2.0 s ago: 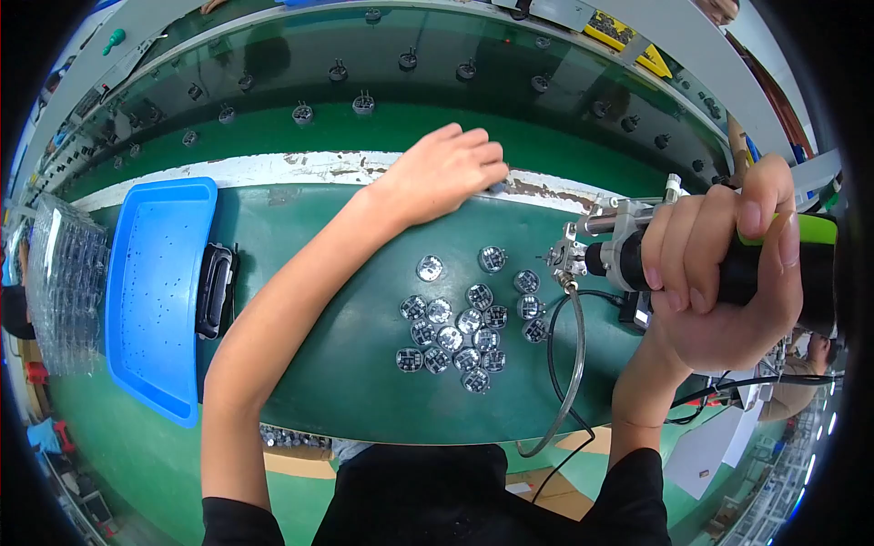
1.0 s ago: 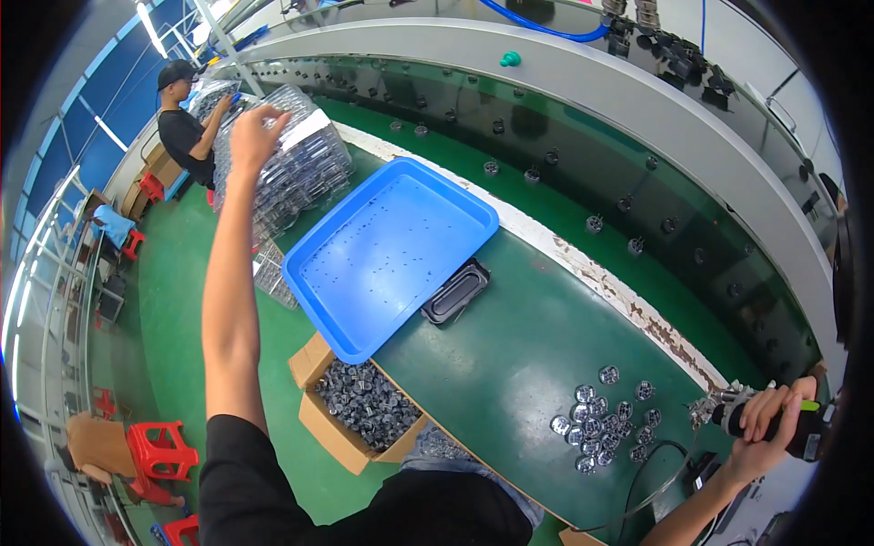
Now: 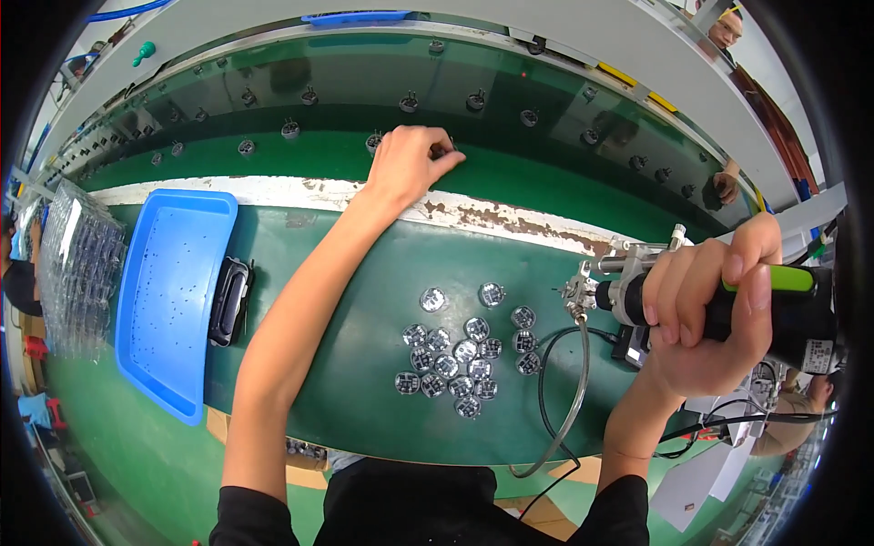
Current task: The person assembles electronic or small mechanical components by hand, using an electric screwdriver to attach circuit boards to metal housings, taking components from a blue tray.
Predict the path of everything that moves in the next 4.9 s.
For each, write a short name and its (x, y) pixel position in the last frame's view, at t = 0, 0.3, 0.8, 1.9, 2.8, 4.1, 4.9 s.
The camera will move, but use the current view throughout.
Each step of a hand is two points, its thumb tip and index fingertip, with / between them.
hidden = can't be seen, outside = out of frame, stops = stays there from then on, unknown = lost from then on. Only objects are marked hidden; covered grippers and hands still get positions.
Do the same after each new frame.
black and green electric screwdriver: (710, 300) (684, 308) (611, 256) (566, 232) (604, 272) (688, 309) (583, 262)
round metal housing with circuit board: (440, 149) (499, 272) (499, 281) (497, 280) (496, 280) (488, 315) (488, 315)
round metal housing with circuit board: (374, 142) (374, 142) (374, 142) (374, 142) (374, 142) (497, 161) (465, 274)
left hand: (456, 159)/(446, 153) (491, 292)/(495, 273) (493, 300)/(496, 272) (492, 298)/(488, 269) (495, 299)/(489, 266) (509, 167)/(486, 140) (490, 306)/(492, 274)
right hand: (767, 259)/(735, 262) (791, 298)/(750, 282) (705, 207)/(655, 209) (646, 147)/(599, 173) (706, 241)/(675, 228) (799, 284)/(760, 266) (690, 215)/(645, 214)

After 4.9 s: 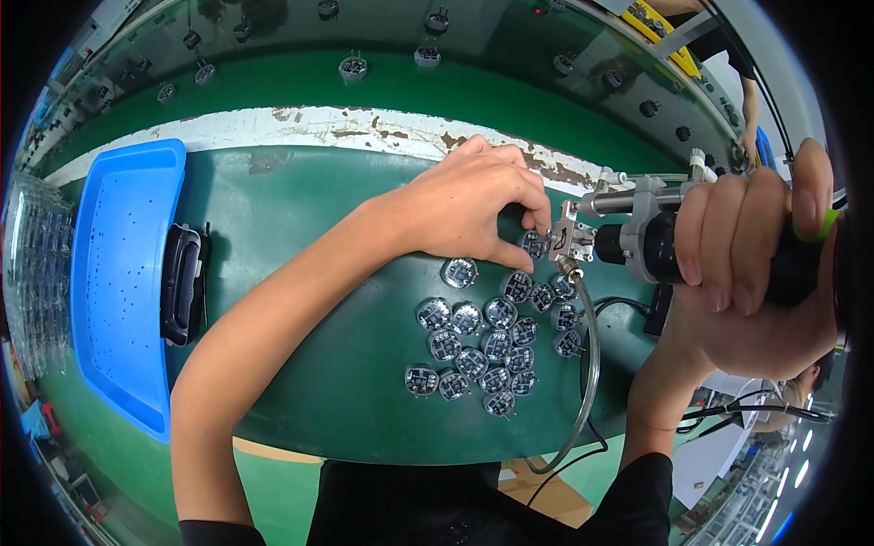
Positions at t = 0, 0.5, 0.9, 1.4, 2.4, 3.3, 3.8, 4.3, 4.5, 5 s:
black and green electric screwdriver: (710, 248) (695, 244) (727, 255) (718, 260) (822, 352) hidden (780, 262) (763, 253) (776, 269) (792, 280)
round metal housing with circuit board: (534, 244) (523, 241) (520, 249) (516, 242) (587, 276) (591, 252) (559, 260) (558, 258) (559, 259) (565, 276)
left hand: (516, 271)/(519, 232) (517, 270)/(518, 230) (518, 267)/(520, 227) (519, 267)/(517, 221) (521, 262)/(550, 210) (510, 241)/(518, 207) (528, 274)/(525, 235) (530, 274)/(524, 234) (530, 274)/(530, 234) (538, 252)/(532, 237)
right hand: (837, 233)/(804, 215) (828, 218)/(791, 198) unknown

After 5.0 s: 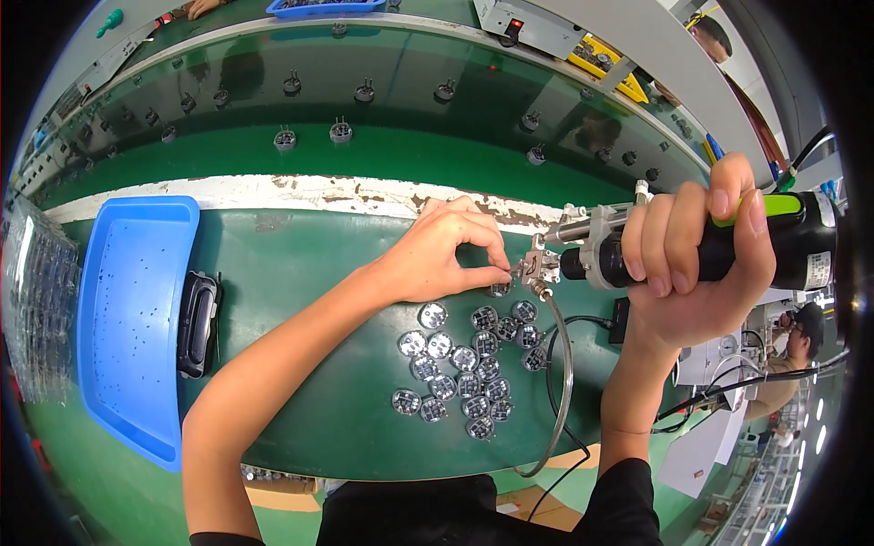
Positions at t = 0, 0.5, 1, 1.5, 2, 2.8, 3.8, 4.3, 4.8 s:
black and green electric screwdriver: (690, 250) (683, 249) (668, 252) (663, 245) (646, 235) (682, 264) (648, 235) (738, 298) (742, 272)
round metal housing with circuit board: (500, 285) (501, 281) (497, 284) (500, 279) (499, 278) (496, 277) (491, 274) (468, 318) (468, 318)
round metal housing with circuit board: (284, 139) (284, 139) (284, 139) (284, 139) (284, 139) (284, 139) (284, 139) (284, 139) (527, 230)
left hand: (498, 285)/(492, 272) (497, 296)/(499, 270) (493, 305)/(491, 275) (494, 306)/(496, 269) (491, 305)/(491, 271) (494, 301)/(486, 268) (495, 300)/(480, 266) (457, 237)/(453, 205) (473, 237)/(481, 216)
right hand: (758, 196)/(721, 204) (750, 194)/(711, 198) (731, 193)/(692, 203) (727, 181)/(689, 191) (691, 158)/(652, 175) (767, 209)/(729, 215) (679, 157)/(646, 182) (800, 258)/(766, 266) (786, 212)/(753, 218)

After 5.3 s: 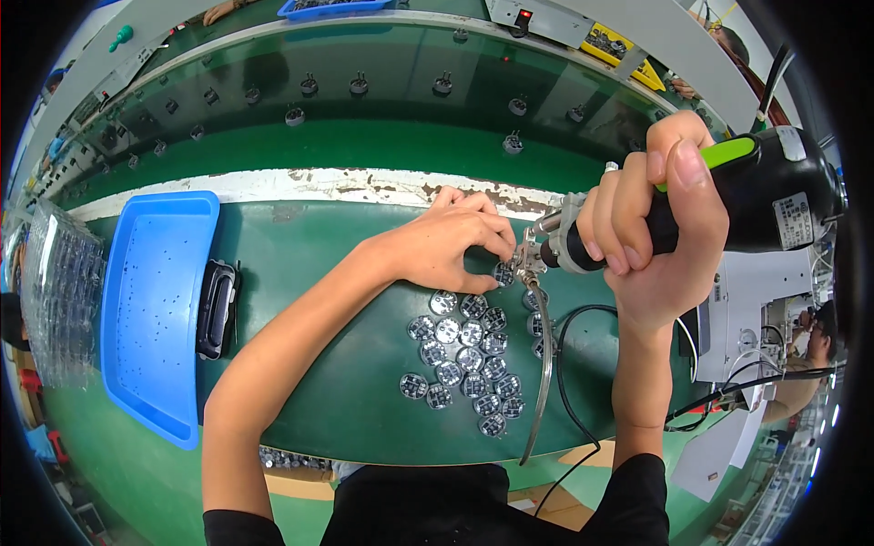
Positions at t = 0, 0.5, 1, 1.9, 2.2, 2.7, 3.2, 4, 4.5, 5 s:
black and green electric screwdriver: (700, 229) (643, 210) (658, 213) (649, 214) (647, 215) (671, 213) (773, 283) (703, 254) (665, 232) (661, 230)
round metal housing with circuit board: (504, 273) (503, 273) (501, 273) (489, 269) (488, 269) (480, 277) (490, 310) stops
round metal housing with circuit board: (294, 116) (294, 116) (294, 116) (294, 116) (294, 116) (294, 116) (388, 113) (521, 288) (508, 280) (509, 279)
left hand: (483, 290)/(492, 265) (486, 291)/(486, 267) (485, 291)/(489, 268) (488, 290)/(489, 260) (488, 289)/(487, 259) (482, 293)/(478, 261) (399, 119)/(372, 106) (501, 303)/(508, 269) stops

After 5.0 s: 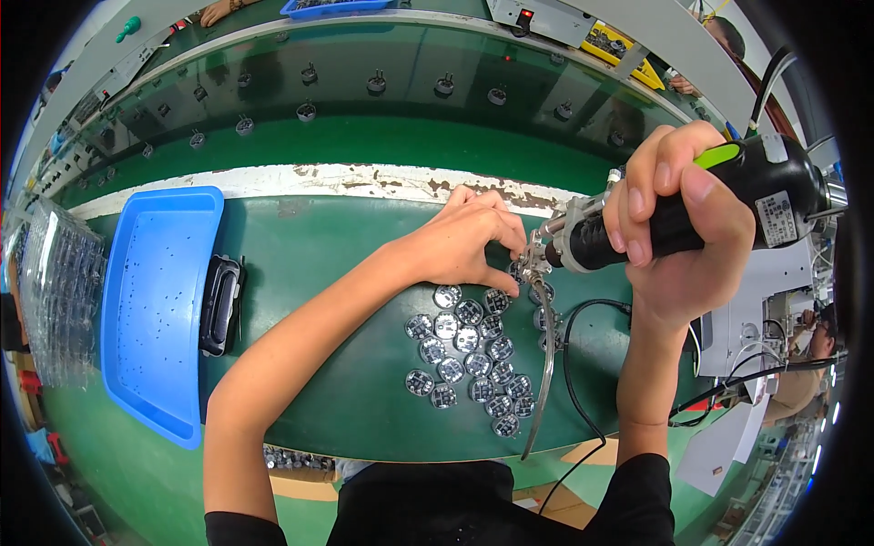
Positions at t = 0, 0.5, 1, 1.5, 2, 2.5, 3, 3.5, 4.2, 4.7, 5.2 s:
black and green electric screwdriver: (669, 218) (741, 289) (692, 236) (682, 233) (678, 203) (779, 261) (770, 263) (697, 224) (676, 202) (728, 276) (687, 220)
round metal housing with circuit board: (519, 270) (518, 272) (509, 268) (506, 268) (504, 268) (524, 328) stops
round metal housing with circuit board: (306, 112) (306, 112) (306, 112) (306, 112) (306, 112) (393, 108) (540, 221) (540, 268) (536, 264) (527, 268) (528, 271)
left hand: (507, 299)/(509, 262) (511, 303)/(507, 261) (508, 299)/(499, 258) (504, 300)/(497, 259) (505, 301)/(495, 258) (408, 120)/(388, 106) (500, 237)/(501, 207) (517, 293)/(519, 261) (519, 291)/(516, 263) (516, 291)/(506, 256) unknown
right hand: (701, 168)/(664, 173) (830, 282)/(799, 251) (729, 192)/(697, 185) (720, 189)/(681, 191) (684, 146)/(652, 162) (791, 219)/(757, 208) (799, 228)/(764, 216) (746, 187)/(705, 182) (688, 148)/(652, 164) (793, 238)/(758, 229) (717, 165)/(681, 175)

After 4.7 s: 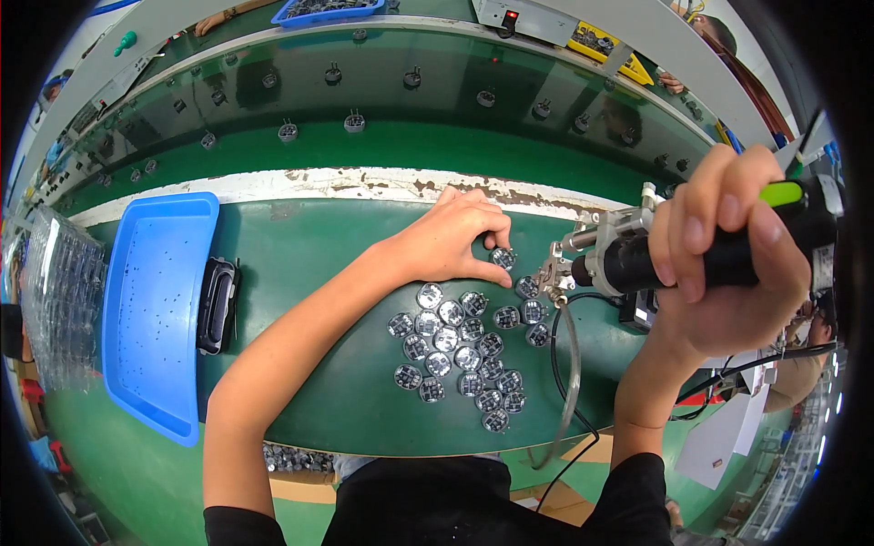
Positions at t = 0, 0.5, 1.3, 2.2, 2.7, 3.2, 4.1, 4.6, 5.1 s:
black and green electric screwdriver: (703, 253) (660, 202) (708, 232) (749, 231) (672, 200) (649, 191) (669, 204) (651, 196) (702, 201)
round metal housing with circuit board: (503, 257) (505, 260) (508, 265) (500, 291) stops
round metal housing with circuit board: (354, 123) (354, 123) (354, 123) (545, 224) (528, 263) (515, 256) (495, 257) (490, 255) (517, 270)
right hand: (771, 209)/(732, 203) (687, 144)/(652, 157) (736, 173)/(703, 179) (768, 179)/(735, 179) (697, 142)/(658, 153) (661, 133)/(630, 151) (694, 148)/(662, 162) (674, 135)/(644, 154) (720, 155)/(689, 163)

